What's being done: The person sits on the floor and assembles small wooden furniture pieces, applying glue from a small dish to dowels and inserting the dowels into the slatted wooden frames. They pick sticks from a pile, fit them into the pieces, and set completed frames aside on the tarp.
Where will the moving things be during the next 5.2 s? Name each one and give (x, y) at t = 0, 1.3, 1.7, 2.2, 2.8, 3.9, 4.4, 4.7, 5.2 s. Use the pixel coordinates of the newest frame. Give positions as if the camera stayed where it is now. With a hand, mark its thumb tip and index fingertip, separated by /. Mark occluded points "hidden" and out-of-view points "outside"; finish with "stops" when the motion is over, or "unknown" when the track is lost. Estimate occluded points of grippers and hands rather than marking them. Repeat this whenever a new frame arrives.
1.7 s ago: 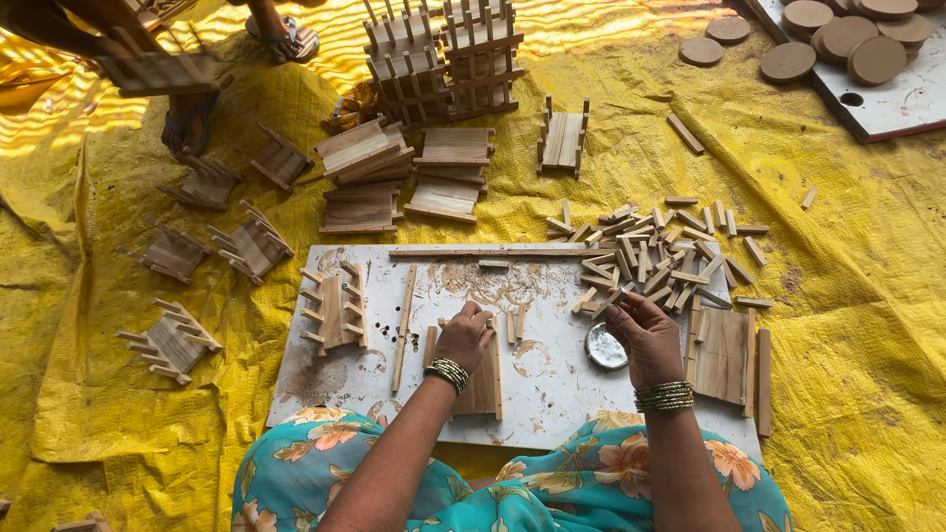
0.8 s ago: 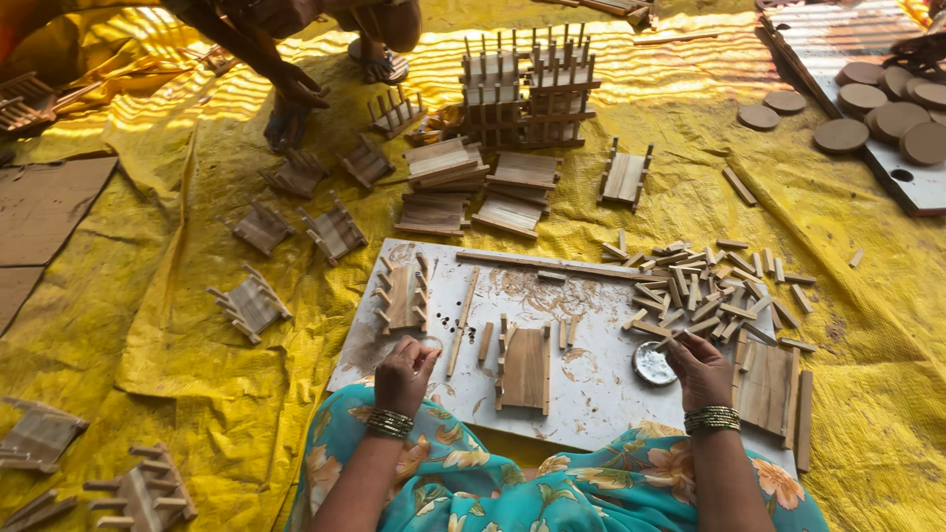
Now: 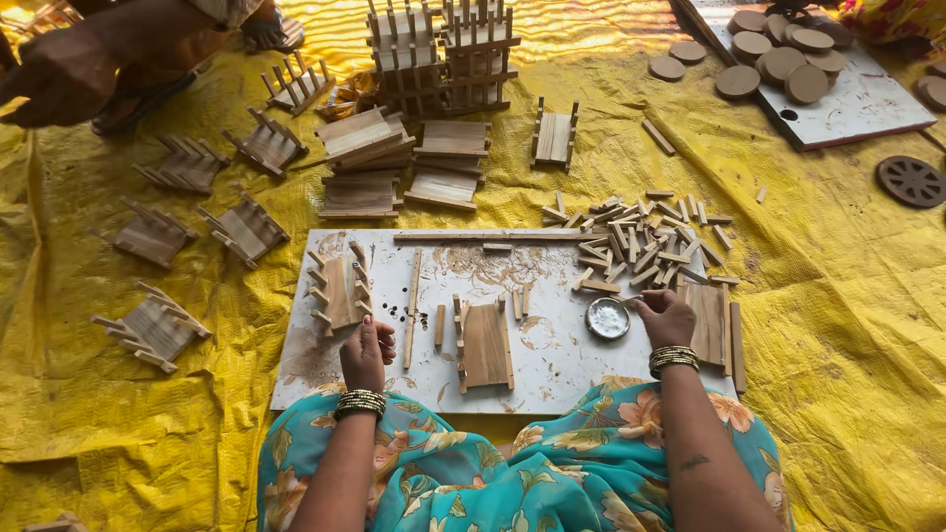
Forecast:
short wooden stick: (633, 300) (633, 309) (637, 310) (630, 297) (640, 297) (578, 297) (528, 310) (517, 316) (515, 319)
left hand: (367, 318)/(391, 334) (374, 314)/(399, 330) (378, 313)/(402, 330) (374, 309)/(397, 326) (373, 310)/(396, 327) (384, 308)/(406, 327) (391, 308)/(415, 328) stops
right hand: (633, 298)/(641, 290) (636, 308)/(630, 301) (641, 309)/(637, 299) (631, 304)/(635, 290) (648, 289)/(646, 282) (595, 300)/(591, 288) (532, 313)/(528, 302) (523, 319)/(518, 308) (523, 321)/(517, 311)

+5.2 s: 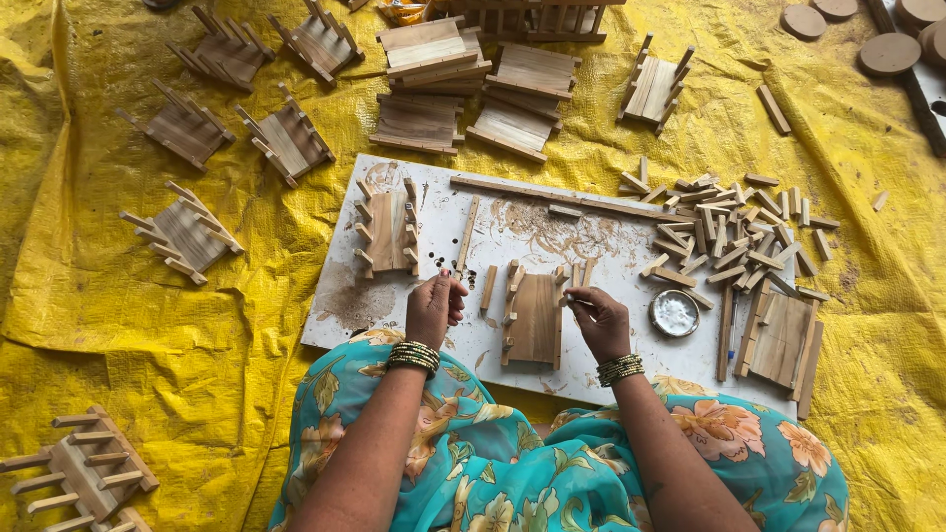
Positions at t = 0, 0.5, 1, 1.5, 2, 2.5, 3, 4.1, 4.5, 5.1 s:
short wooden stick: (588, 272) (588, 272) (588, 272) (588, 272) (588, 272) (588, 272) (588, 272) (599, 274) (610, 294) (712, 303)
right hand: (572, 304)/(568, 292) (569, 305)/(566, 293) (569, 306)/(565, 294) (568, 307)/(564, 296) (568, 307)/(564, 295) (567, 305)/(563, 294) (566, 305)/(562, 294) (602, 303)/(593, 278) (616, 306)/(619, 290) (721, 302)/(728, 287)

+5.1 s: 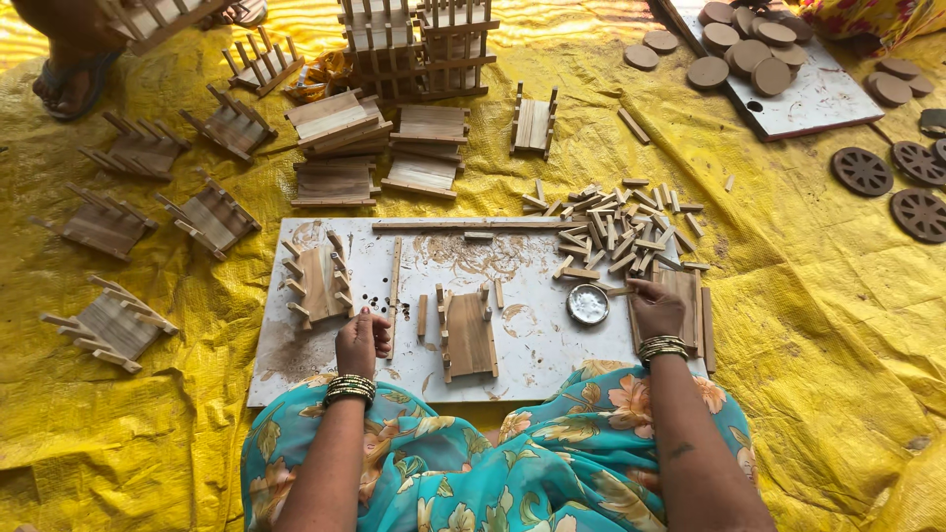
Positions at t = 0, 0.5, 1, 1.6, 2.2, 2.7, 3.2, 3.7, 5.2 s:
short wooden stick: (621, 291) (593, 290) (589, 293) (593, 292) (583, 299) (585, 297) (584, 305) (581, 300) (563, 315)
right hand: (629, 289)/(631, 275) (596, 290)/(601, 279) (590, 292)/(596, 284) (600, 289)/(602, 280) (589, 297)/(586, 289) (591, 293)/(592, 284) (587, 299)/(583, 291) (589, 295)/(589, 284) (581, 312)/(575, 302)

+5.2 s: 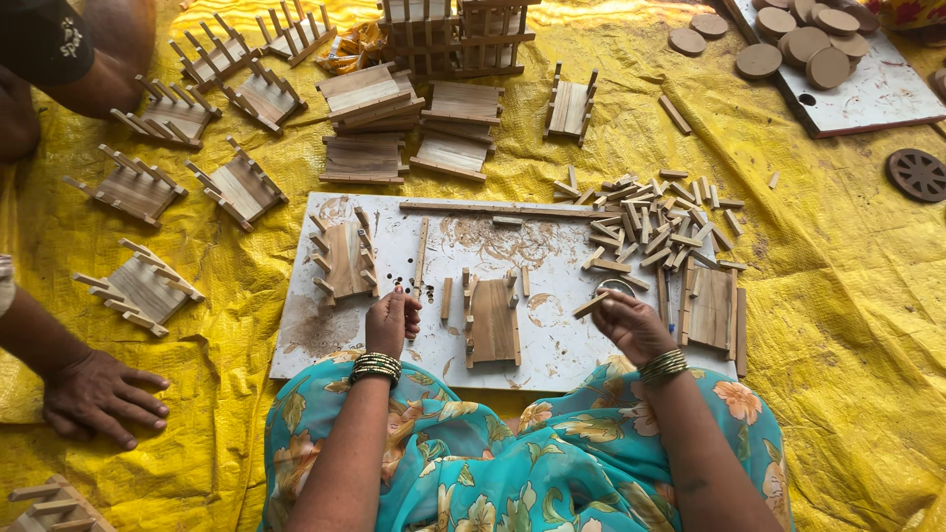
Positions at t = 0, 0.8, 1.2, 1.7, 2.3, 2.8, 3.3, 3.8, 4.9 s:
short wooden stick: (590, 306) (521, 322) (519, 322) (517, 323) stops
left hand: (397, 287)/(417, 307) (401, 286)/(421, 308) (400, 287)/(421, 310) (401, 287)/(421, 309) (401, 287)/(421, 310) (400, 288)/(420, 310) (400, 288)/(420, 310) (400, 288)/(420, 310) (369, 295)/(387, 318)
right hand: (608, 303)/(603, 293) (528, 324)/(522, 310) (525, 326)/(518, 313) (525, 328)/(517, 316) (524, 327)/(516, 317) (523, 327)/(515, 317) (523, 327)/(515, 318) (520, 328)/(513, 315) (576, 279)/(570, 268)

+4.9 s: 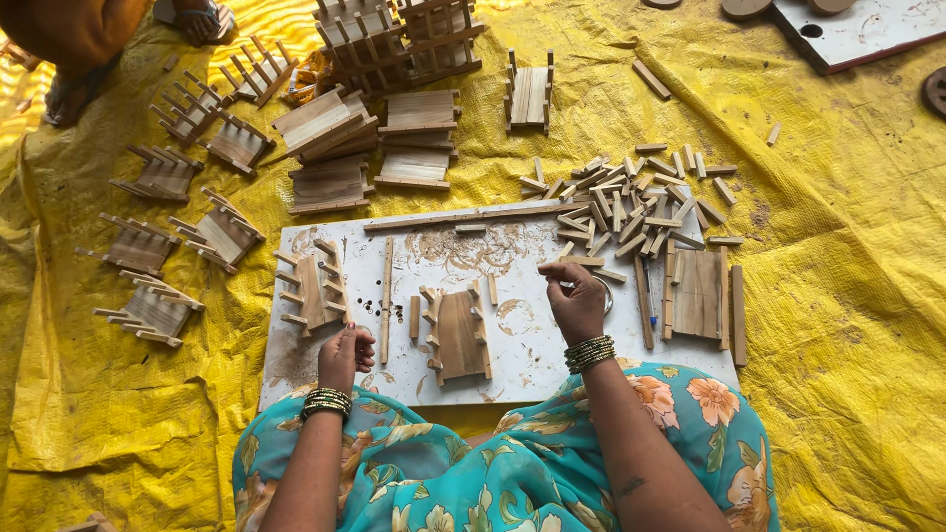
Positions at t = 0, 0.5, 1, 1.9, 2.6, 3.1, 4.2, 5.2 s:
short wooden stick: (563, 253) (563, 253) (568, 258) (566, 247) (617, 289) (614, 295) stops
left hand: (349, 319)/(372, 338) (350, 322)/(372, 341) (359, 324)/(382, 342) (364, 326)/(387, 343) (367, 315)/(388, 334) stops
right hand: (550, 278)/(541, 268) (611, 248)/(606, 236) (572, 270)/(569, 252) (562, 249)/(559, 246) (624, 288)/(632, 277) (617, 295)/(628, 290) (611, 302)/(625, 297) (621, 299)/(620, 289)

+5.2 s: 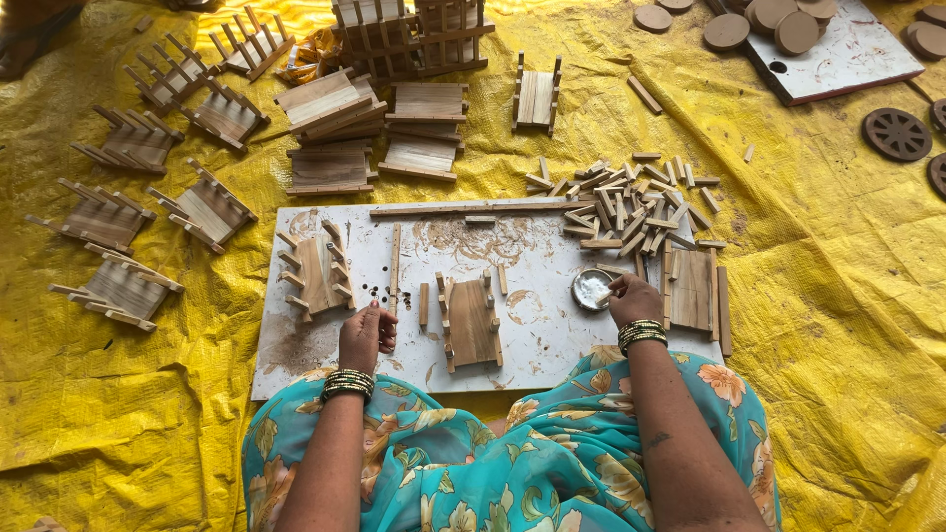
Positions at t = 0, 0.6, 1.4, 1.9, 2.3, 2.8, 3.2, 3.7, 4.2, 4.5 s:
short wooden stick: (608, 296) (621, 289) (540, 333) (513, 338) (506, 339) stops
right hand: (612, 295)/(611, 286) (629, 285)/(625, 275) (555, 330)/(548, 319) (517, 338)/(510, 324) (513, 340)/(505, 327) (511, 342)/(504, 329) stops

